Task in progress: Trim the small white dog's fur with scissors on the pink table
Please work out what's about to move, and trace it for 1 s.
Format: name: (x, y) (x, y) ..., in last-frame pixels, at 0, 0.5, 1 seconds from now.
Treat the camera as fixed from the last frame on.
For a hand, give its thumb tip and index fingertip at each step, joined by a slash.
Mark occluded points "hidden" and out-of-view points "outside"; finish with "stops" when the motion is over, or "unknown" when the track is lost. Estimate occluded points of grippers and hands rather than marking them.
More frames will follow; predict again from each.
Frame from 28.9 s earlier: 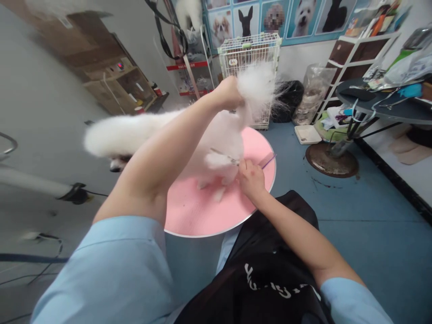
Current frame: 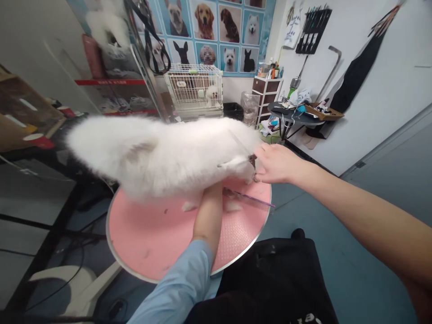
grooming scissors: (250, 158) (256, 169) (246, 202)
metal grooming comb: (251, 199) (251, 199) (237, 214)
right hand: (260, 169)/(257, 159) (260, 183)/(261, 173) (257, 216)/(255, 205)

